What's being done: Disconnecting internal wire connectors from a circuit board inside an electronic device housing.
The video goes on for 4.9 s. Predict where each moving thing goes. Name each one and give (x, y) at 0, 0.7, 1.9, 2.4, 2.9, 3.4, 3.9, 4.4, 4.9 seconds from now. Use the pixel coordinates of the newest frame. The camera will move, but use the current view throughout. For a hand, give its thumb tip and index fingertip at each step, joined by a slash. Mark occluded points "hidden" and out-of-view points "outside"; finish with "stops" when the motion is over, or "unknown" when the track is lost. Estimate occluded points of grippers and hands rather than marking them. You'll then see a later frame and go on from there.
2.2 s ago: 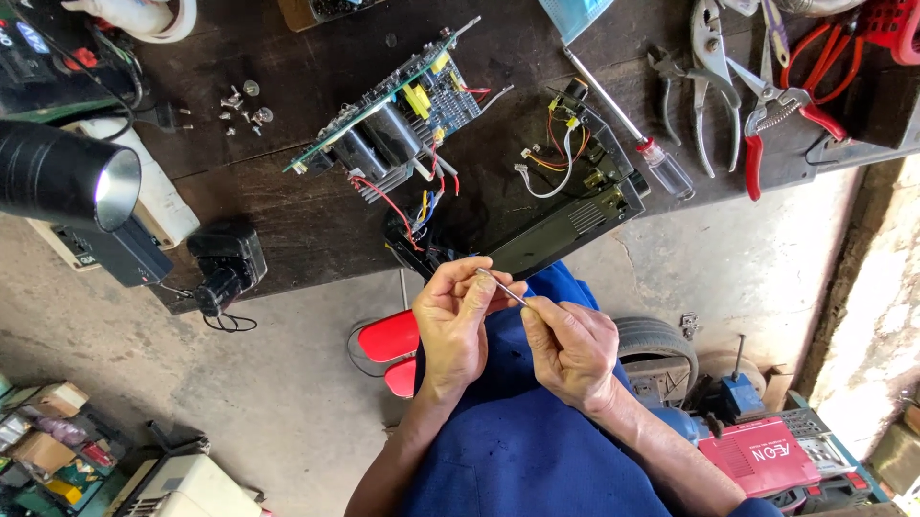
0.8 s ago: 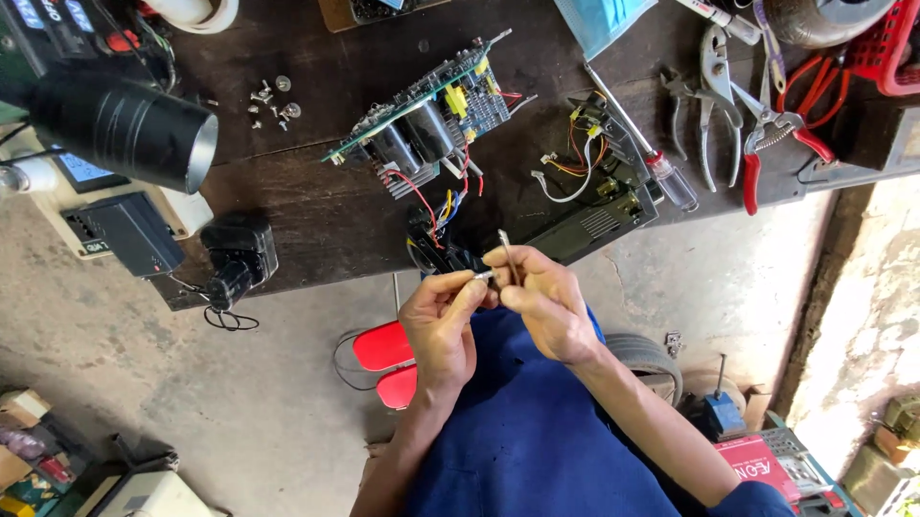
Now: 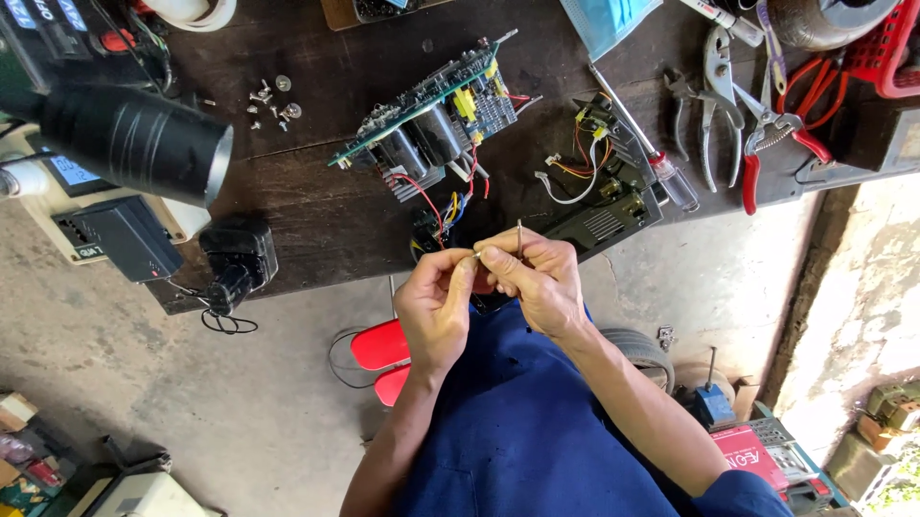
small thin metal screwdriver: (520, 247) (505, 203) (551, 207) (552, 201) (544, 196) (526, 196) (524, 195) (523, 205) (541, 176)
tiny white wire connector: (477, 254) (461, 245) hidden hidden hidden hidden hidden hidden hidden
left hand: (475, 261)/(477, 254) (451, 252)/(456, 249) (492, 172)/(497, 160) (511, 171)/(509, 160) (507, 169)/(506, 161) (488, 171)/(511, 145) (485, 177)/(509, 156) (484, 174)/(504, 159) (481, 168)/(504, 159)
right hand: (483, 246)/(479, 249) (490, 208)/(486, 202) (520, 218)/(526, 210) (511, 205)/(522, 197) (514, 198)/(523, 185) (510, 189)/(514, 188) (504, 188)/(517, 172) (506, 188)/(516, 182) (518, 169)/(496, 190)

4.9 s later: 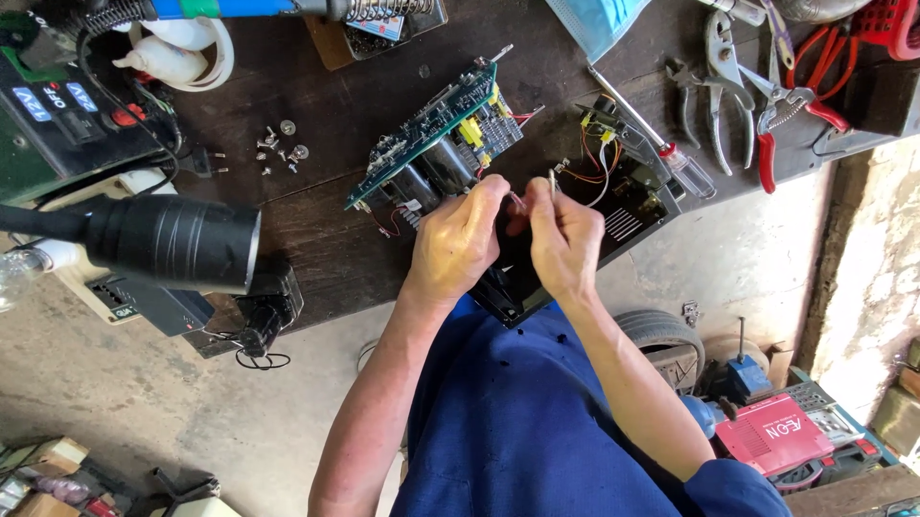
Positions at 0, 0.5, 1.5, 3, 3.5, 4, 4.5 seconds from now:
small thin metal screwdriver: (553, 192) (542, 213) (510, 211) (513, 209) (539, 225) (522, 176) (521, 243)
left hand: (493, 193)/(515, 182) (492, 198)/(510, 183) (477, 188)/(490, 187) (478, 188)/(479, 201) (480, 188)/(479, 203) (482, 187)/(482, 206) (483, 179)/(482, 215)
right hand: (529, 189)/(509, 211) (518, 196)/(520, 197) (503, 209)/(499, 210) (499, 207)/(500, 218) (499, 218)/(508, 201) (501, 188)/(495, 212) (502, 215)/(511, 202)

